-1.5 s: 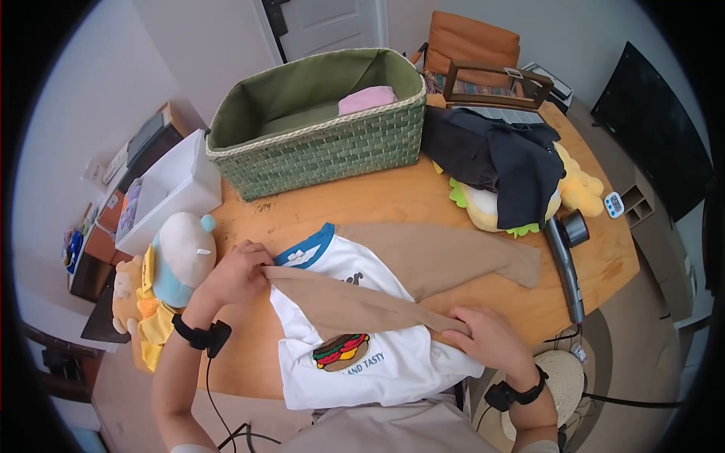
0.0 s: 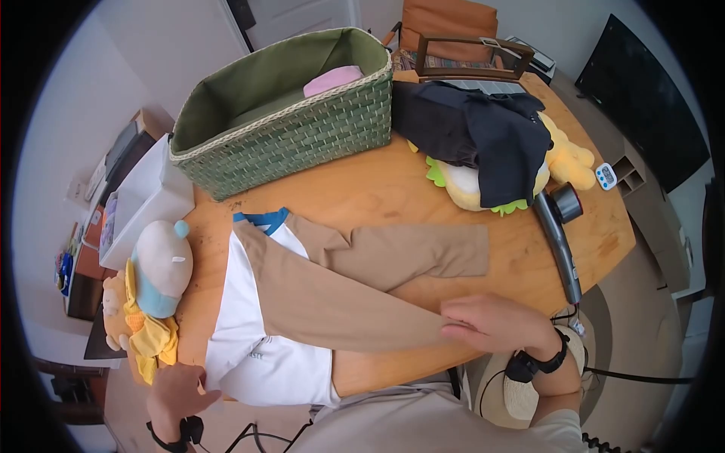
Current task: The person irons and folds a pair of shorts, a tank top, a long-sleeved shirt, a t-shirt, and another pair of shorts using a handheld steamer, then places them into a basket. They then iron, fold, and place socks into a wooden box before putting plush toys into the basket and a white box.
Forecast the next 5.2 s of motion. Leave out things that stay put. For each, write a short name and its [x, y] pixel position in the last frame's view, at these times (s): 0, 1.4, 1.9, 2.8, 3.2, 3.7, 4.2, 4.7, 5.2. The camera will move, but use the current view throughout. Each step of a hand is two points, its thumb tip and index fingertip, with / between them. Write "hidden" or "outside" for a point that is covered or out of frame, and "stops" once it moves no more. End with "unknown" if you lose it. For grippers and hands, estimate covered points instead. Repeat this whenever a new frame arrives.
white shirt with tan long sleeves: [306, 300] [328, 289] [321, 291] [298, 299] [270, 282] [120, 263] outside [325, 294] [309, 295]
left hand: [220, 397]/[204, 392] [286, 224]/[285, 208] [261, 237]/[252, 228] [221, 242]/[205, 232] [165, 207]/[147, 201] unknown
right hand: [447, 328]/[456, 322] [531, 269]/[518, 265] [495, 246]/[500, 239] [356, 272]/[356, 238] [398, 267]/[399, 256] [549, 51]/[539, 43] [648, 234]/[633, 232] [456, 227]/[447, 217] [341, 252]/[330, 234]

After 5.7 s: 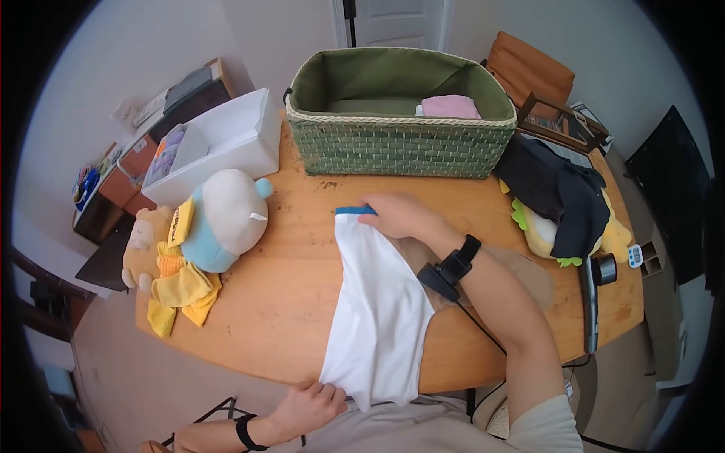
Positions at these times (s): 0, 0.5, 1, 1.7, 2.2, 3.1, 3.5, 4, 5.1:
white shirt with tan long sleeves: [391, 294] [392, 274] [393, 275] [395, 274] [395, 285] [406, 273] [413, 269] [371, 283] [339, 270]
left hand: [343, 403]/[327, 403] [321, 380]/[313, 373] [325, 382]/[321, 372] [307, 380]/[297, 376] [325, 382]/[308, 379] [379, 400]/[396, 391] [350, 384]/[365, 364] [341, 397]/[328, 367] [267, 318]/[269, 295]
right hand: [361, 220]/[365, 208] [387, 188]/[392, 177] [378, 198]/[382, 184] [390, 188]/[396, 171] [369, 273]/[362, 228] [525, 306]/[522, 277] [564, 274]/[562, 262] [372, 42]/[387, 61] outside/[295, 3]

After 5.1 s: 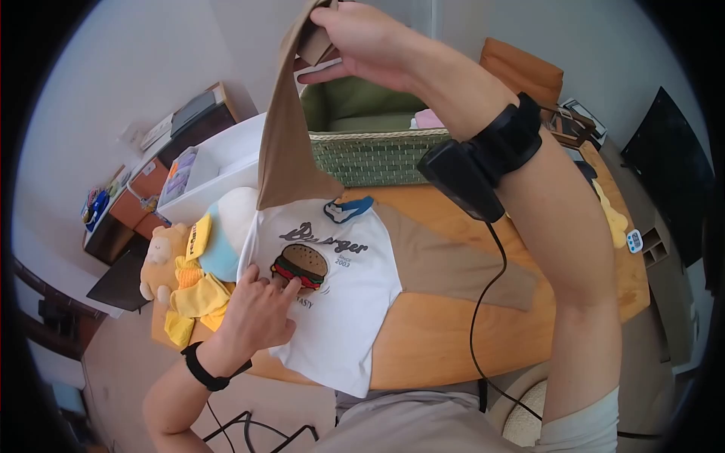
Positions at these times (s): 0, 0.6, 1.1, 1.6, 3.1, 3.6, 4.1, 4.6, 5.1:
white shirt with tan long sleeves: [346, 266] [337, 267] [357, 274] [375, 275] [350, 277] [359, 277] [369, 273] [367, 278] [368, 272]
left hand: [283, 318]/[284, 297] [227, 358]/[230, 355] [361, 325]/[351, 321] [357, 246]/[342, 220] [351, 333]/[327, 315] [325, 364]/[329, 346] [350, 366]/[341, 363] [312, 327]/[301, 325] [331, 267]/[328, 273]
right hand: [312, 21]/[294, 41] [405, 22]/[374, 38] [364, 40]/[340, 57] [477, 202]/[486, 191] [349, 197]/[360, 191] [360, 206]/[360, 193] [377, 202]/[378, 203] [373, 247]/[378, 229] [378, 240]/[377, 215]

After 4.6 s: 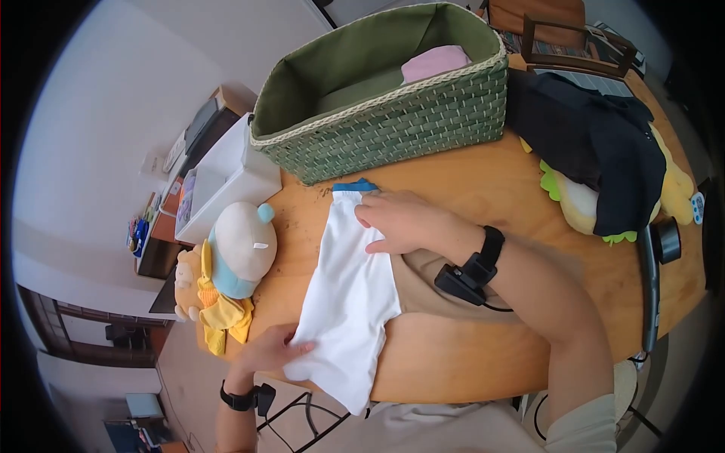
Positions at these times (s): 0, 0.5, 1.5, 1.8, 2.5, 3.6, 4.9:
white shirt with tan long sleeves: [368, 283] [369, 276] [374, 272] [377, 279] [387, 286] [405, 284] [400, 280]
left hand: [312, 341]/[308, 335] [322, 278]/[328, 279] [353, 379]/[319, 335] [384, 410]/[385, 361] [411, 249]/[387, 196] [395, 309]/[372, 253] [481, 286]/[487, 269]
right hand: [370, 247]/[373, 224] [376, 236]/[372, 207] [385, 224]/[367, 193] [495, 254]/[499, 232] [567, 292]/[576, 277] [588, 327]/[597, 318] [523, 339]/[555, 280]

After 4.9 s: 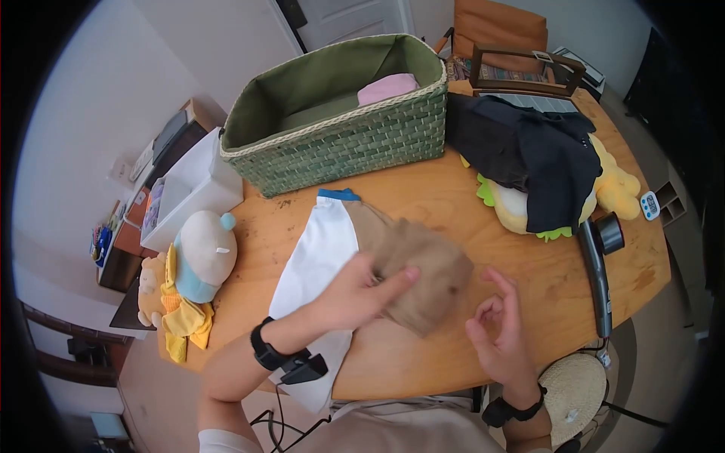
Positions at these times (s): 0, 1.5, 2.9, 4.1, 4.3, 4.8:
white shirt with tan long sleeves: [346, 272] [332, 286] [397, 334] [428, 321] [428, 322] [449, 315]
left hand: [416, 274]/[423, 262] [400, 342]/[396, 323] [307, 404]/[318, 387] [367, 394]/[397, 360] [353, 358]/[382, 347] [419, 354]/[411, 359]
right hand: [464, 324]/[489, 271] [437, 260]/[422, 242] [487, 394]/[481, 372] [463, 411]/[456, 389] [474, 394]/[463, 379] [477, 395]/[468, 389]

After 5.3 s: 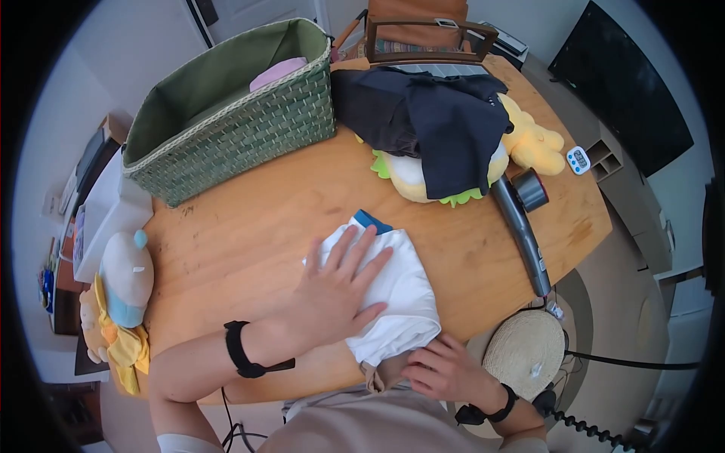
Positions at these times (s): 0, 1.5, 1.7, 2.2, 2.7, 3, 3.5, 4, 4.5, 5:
white shirt with tan long sleeves: [385, 294] [305, 281] [321, 283] [288, 276] [284, 276] [285, 275] [316, 259] [311, 253] [341, 260] [341, 252]
left hand: [383, 304]/[385, 251] [270, 327]/[265, 291] [275, 320]/[280, 290] [206, 304]/[192, 275] [212, 300]/[197, 271] [204, 296]/[193, 268] [257, 281]/[246, 287] [259, 281]/[255, 265] [284, 318]/[295, 293] [299, 336]/[308, 321]
right hand: [415, 378]/[411, 372] [358, 359]/[345, 346] [378, 367]/[366, 355] [353, 256]/[354, 241] [317, 326]/[324, 305] [325, 327]/[328, 306] [338, 296]/[341, 282] [311, 298]/[300, 260] [349, 236]/[352, 204] [360, 260]/[366, 220]

